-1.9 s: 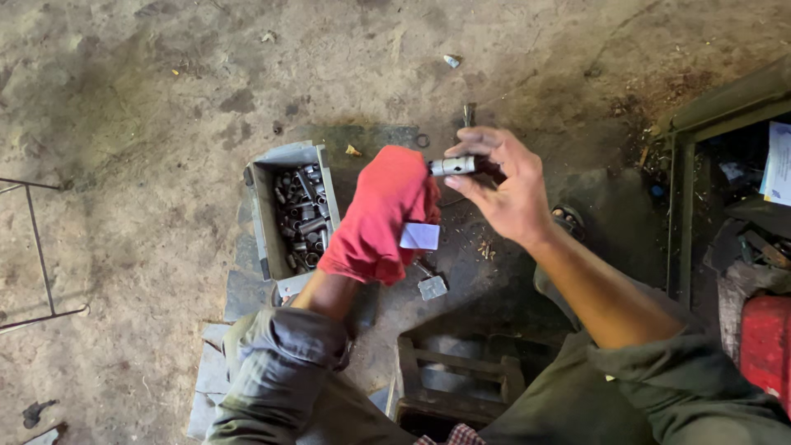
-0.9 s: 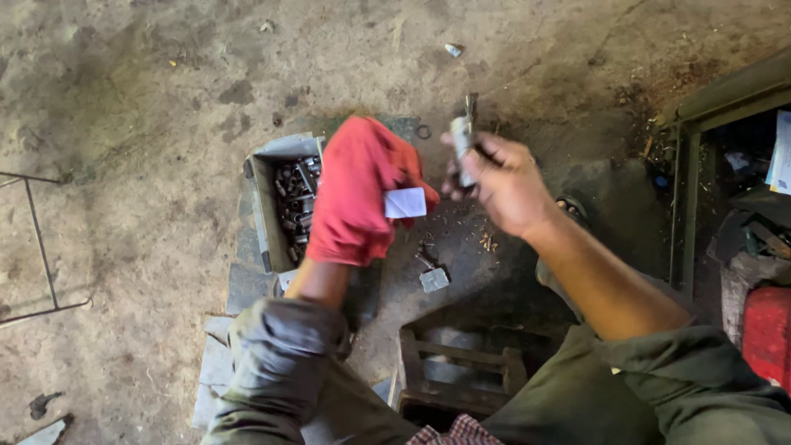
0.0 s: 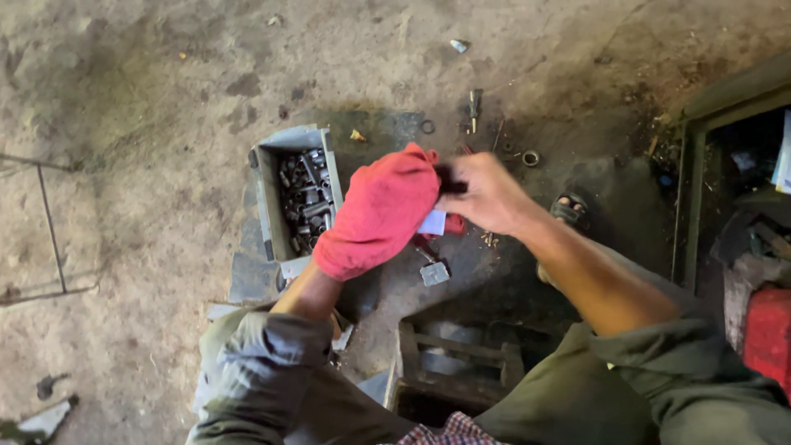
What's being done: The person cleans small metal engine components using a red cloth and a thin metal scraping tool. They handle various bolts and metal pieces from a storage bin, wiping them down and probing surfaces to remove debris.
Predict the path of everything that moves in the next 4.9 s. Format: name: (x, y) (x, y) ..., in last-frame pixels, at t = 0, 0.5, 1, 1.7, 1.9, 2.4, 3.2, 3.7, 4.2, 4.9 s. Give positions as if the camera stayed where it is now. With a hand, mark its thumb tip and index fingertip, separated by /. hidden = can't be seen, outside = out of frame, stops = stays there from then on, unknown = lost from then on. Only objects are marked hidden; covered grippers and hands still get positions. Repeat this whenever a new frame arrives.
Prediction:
red cloth with white tag: (381, 210) (406, 224) (406, 226) (387, 202) (390, 202) (386, 200) (383, 198) (397, 212) (398, 196) (389, 192)
silver metal tube with holes: (445, 180) (458, 160) (456, 157) (448, 177) (444, 172) (447, 158) (444, 162) (463, 158) (461, 186) (444, 156)
left hand: (437, 210)/(438, 186) (442, 184)/(454, 171) (452, 208)/(452, 200) (432, 185)/(423, 161) (430, 171)/(425, 177) (433, 177)/(430, 160) (430, 182)/(426, 163) (447, 208)/(441, 187) (440, 171)/(440, 147) (430, 164)/(427, 152)
right hand: (433, 207)/(420, 181) (457, 173)/(461, 139) (454, 171)/(449, 148) (455, 164)/(451, 182) (452, 172)/(450, 163) (459, 171)/(465, 150) (461, 164)/(460, 159) (460, 170)/(459, 148) (455, 167)/(450, 168) (458, 160)/(448, 168)

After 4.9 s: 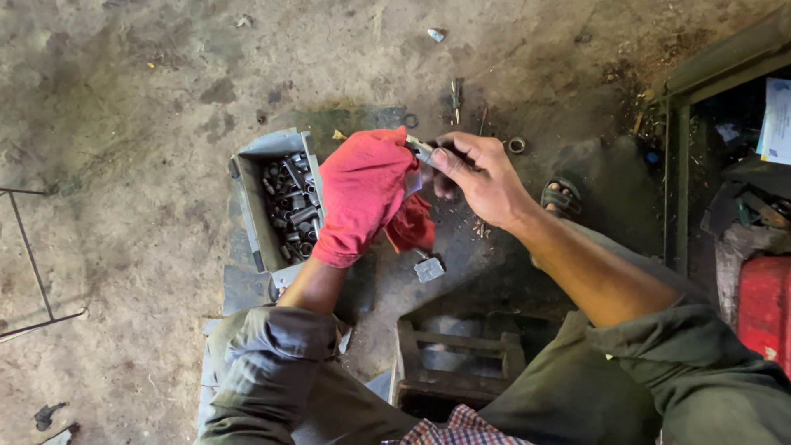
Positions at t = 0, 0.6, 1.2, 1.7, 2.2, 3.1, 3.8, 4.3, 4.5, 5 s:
red cloth with white tag: (368, 192) (376, 196) (359, 184) (263, 176) (128, 192) (194, 169) (317, 165) (244, 146) (255, 138) (311, 152)
silver metal tube with holes: (421, 151) (438, 159) (432, 142) (405, 180) (347, 236) hidden hidden hidden hidden hidden
metal shaft with collar: (421, 252) (421, 252) (421, 252) (421, 252) (421, 252) (421, 252) (421, 252) (428, 213) (432, 223) (420, 174)
left hand: (408, 160)/(404, 148) (421, 181)/(412, 152) (397, 154)/(391, 134) (277, 129)/(282, 127) (103, 110)/(49, 107) (173, 141)/(179, 128) (329, 113)/(329, 111) (310, 115)/(308, 117) (302, 115)/(300, 118) (339, 124)/(335, 129)
right hand: (436, 154)/(427, 163) (424, 167)/(435, 147) (437, 153)/(429, 143) (412, 197)/(392, 175) (345, 248)/(346, 246) (282, 154)/(260, 149) (338, 147)/(354, 142) (428, 220)/(434, 213) (431, 235)/(439, 224) (429, 178)/(425, 179)

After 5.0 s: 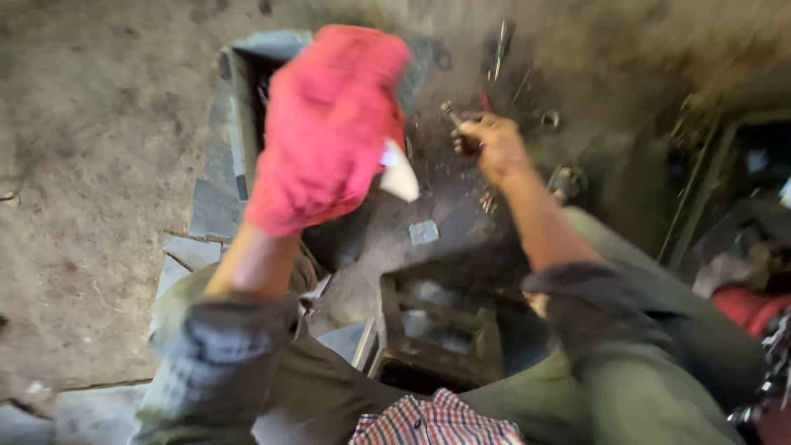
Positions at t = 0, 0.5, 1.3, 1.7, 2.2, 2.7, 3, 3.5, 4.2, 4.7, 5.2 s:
red cloth with white tag: (331, 124) (387, 217) (410, 238) (376, 226) (388, 231) (411, 243) (402, 228) (397, 234) (407, 214) (405, 237) (402, 249)
metal shaft with collar: (456, 120) (492, 170) (517, 191) (480, 170) (502, 208) (522, 170) (506, 184) (509, 207) (508, 202) (509, 210) (503, 210)
left hand: (383, 84)/(374, 89) (470, 192)/(472, 182) (490, 219)/(496, 210) (452, 195)/(459, 173) (453, 212)/(458, 213) (490, 214)/(504, 199) (472, 231)/(476, 193) (466, 232)/(473, 208) (453, 194)/(467, 190) (472, 238)/(487, 218) (474, 227)/(457, 231)
right hand: (467, 129)/(462, 128) (503, 155)/(496, 175) (546, 125)/(517, 131) (499, 179)/(496, 150) (477, 195)/(493, 173) (529, 165)/(526, 137) (505, 200)/(512, 161) (517, 212)/(521, 190) (530, 213)/(524, 196) (534, 203)/(521, 192) (543, 180)/(524, 177)

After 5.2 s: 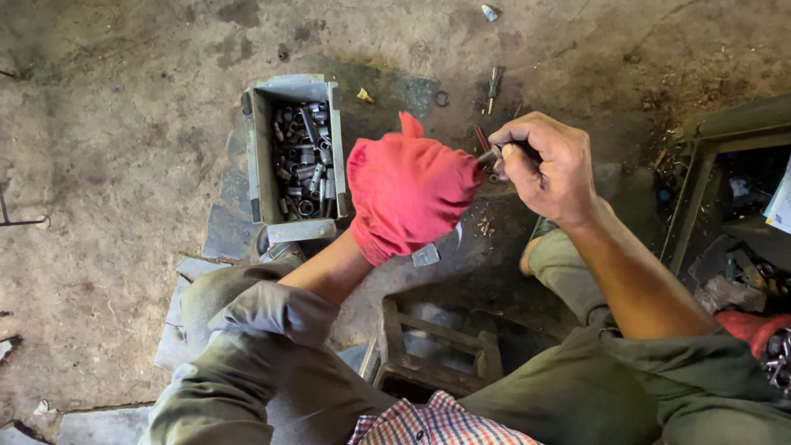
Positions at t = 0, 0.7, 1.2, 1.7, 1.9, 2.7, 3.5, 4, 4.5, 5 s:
metal shaft with collar: (487, 157) (487, 160) (495, 159) (482, 151) (481, 150) (481, 151) (482, 154) (480, 153) (482, 150) (478, 143)
small dark ring seal: (497, 152) (497, 158) (528, 155) (533, 130) (530, 129) (552, 128) (549, 122) (532, 127) (541, 133) (522, 142)
left hand: (466, 172)/(454, 172) (466, 169)/(450, 167) (455, 198)/(465, 172) (449, 191)/(456, 163) (446, 187)/(453, 164) (449, 186)/(455, 170) (451, 192)/(451, 181) (450, 191)/(453, 178) (450, 191)/(453, 182) (453, 156)/(470, 172)
right hand: (513, 142)/(500, 140) (504, 162)/(500, 146) (527, 161)/(525, 148) (539, 144)/(533, 111) (537, 139)/(533, 119) (583, 110)/(564, 126) (556, 130)/(558, 105) (542, 132)/(542, 111) (544, 132)/(536, 120) (525, 144)/(523, 139)

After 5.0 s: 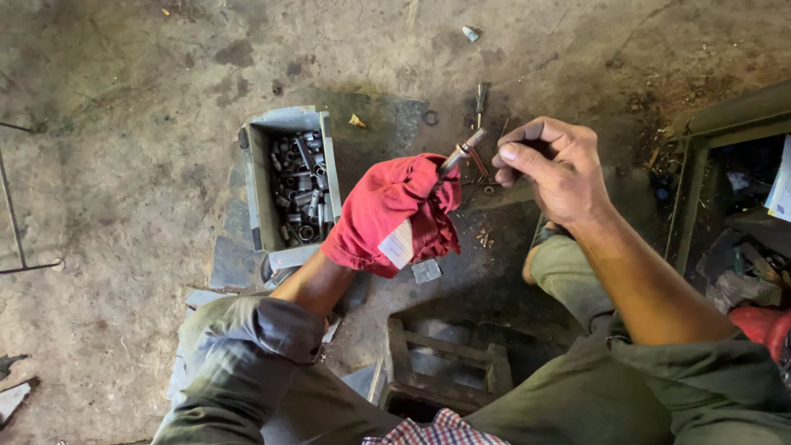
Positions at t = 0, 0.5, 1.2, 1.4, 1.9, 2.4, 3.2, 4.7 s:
red cloth with white tag: (393, 213) (399, 215) (396, 202) (390, 189) (363, 163) (400, 221) (377, 227) (285, 181)
metal shaft with collar: (460, 152) (469, 168) (470, 160) (462, 135) (425, 93) (462, 163) (424, 157) (291, 81)
small dark ring seal: (507, 147) (508, 146) (509, 143) (510, 143) (615, 93) hidden hidden hidden
left hand: (435, 166)/(455, 181) (426, 162)/(451, 191) (451, 181)/(451, 169) (437, 159)/(430, 145) (397, 121)/(396, 109) (433, 180)/(439, 178) (409, 204)/(404, 200) (279, 114)/(296, 127)
right hand: (509, 149)/(507, 145) (494, 163)/(480, 147) (492, 159)/(483, 146) (504, 148)/(495, 125) (597, 93)/(598, 97) unknown

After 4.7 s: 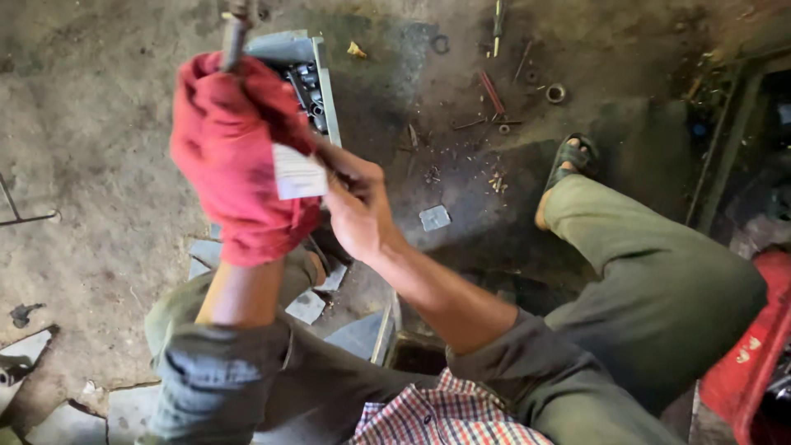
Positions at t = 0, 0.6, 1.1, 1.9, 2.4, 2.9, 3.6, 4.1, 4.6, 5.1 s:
red cloth with white tag: (245, 155) (189, 125) (236, 109) (255, 98) (288, 107) (347, 149) (374, 221) (367, 214) (374, 207) (362, 212)
metal shaft with collar: (235, 31) hidden hidden (208, 56) (322, 23) (393, 65) (450, 165) (414, 141) (415, 135) (402, 135)
thin metal scraping blade: (413, 133) (413, 133) (413, 133) (413, 133) (440, 127) (454, 148) (452, 114) (463, 109) (438, 137) (412, 141)
left hand: (224, 75)/(252, 89) (159, 70)/(168, 70) (185, 66)/(182, 61) (237, 63)/(217, 44) (319, 56)/(313, 28) (375, 90)/(380, 82) (421, 190)/(436, 175) (410, 180)/(429, 179) (412, 162)/(433, 137) (401, 165)/(423, 139)
right hand: (310, 160)/(307, 143) (411, 187)/(414, 188) (407, 166)/(418, 165) (410, 165)/(424, 160) (437, 129)/(439, 124) (446, 162)/(447, 157) (467, 124)/(461, 113) (474, 116)/(458, 105) (436, 148)/(435, 131) (415, 143)/(416, 129)

